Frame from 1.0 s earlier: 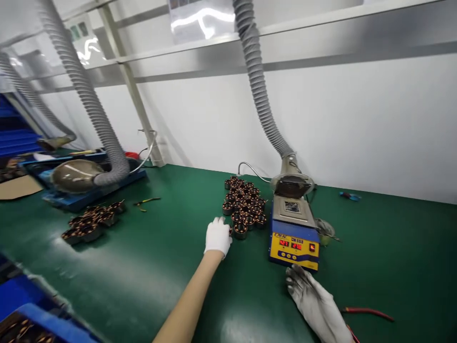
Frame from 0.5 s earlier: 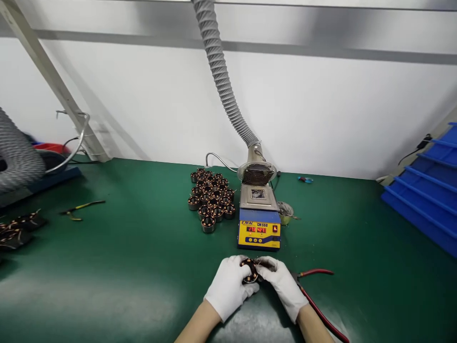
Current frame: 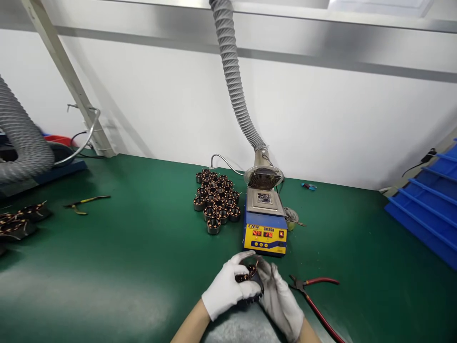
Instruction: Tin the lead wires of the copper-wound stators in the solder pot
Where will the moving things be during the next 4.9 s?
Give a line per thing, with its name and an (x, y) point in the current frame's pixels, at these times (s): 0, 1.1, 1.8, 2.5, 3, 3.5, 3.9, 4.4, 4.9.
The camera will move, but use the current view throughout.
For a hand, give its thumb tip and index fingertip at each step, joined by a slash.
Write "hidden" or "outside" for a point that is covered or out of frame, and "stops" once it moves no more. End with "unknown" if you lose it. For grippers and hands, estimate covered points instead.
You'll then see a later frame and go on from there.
left hand: (258, 290)/(252, 291) (249, 259)/(249, 259) (244, 258)/(245, 257) (242, 252)/(243, 248) (240, 258)/(238, 257) (242, 257)/(239, 250) (246, 266)/(242, 266) (248, 262)/(247, 259) (240, 269)/(242, 269)
right hand: (271, 266)/(259, 261) (255, 274)/(246, 272) (260, 269)/(245, 276) (236, 291)/(246, 277) (234, 292)/(243, 275) (235, 291)/(242, 275) (234, 292)/(244, 283) (235, 294)/(243, 282) (235, 295)/(242, 283)

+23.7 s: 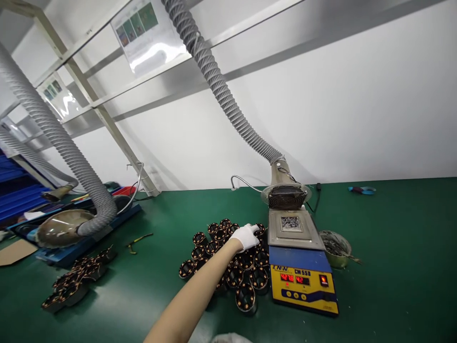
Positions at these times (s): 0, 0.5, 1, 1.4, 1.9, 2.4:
large bunch of copper-wound stators: (232, 265) (224, 305) (202, 334) (204, 338) outside (208, 336)
small bunch of copper-wound stators: hidden hidden (251, 336) outside outside outside
left hand: (259, 239)/(258, 230) (239, 289)/(241, 278) outside/(213, 326) outside/(216, 330) outside/(216, 330) outside/(220, 326)

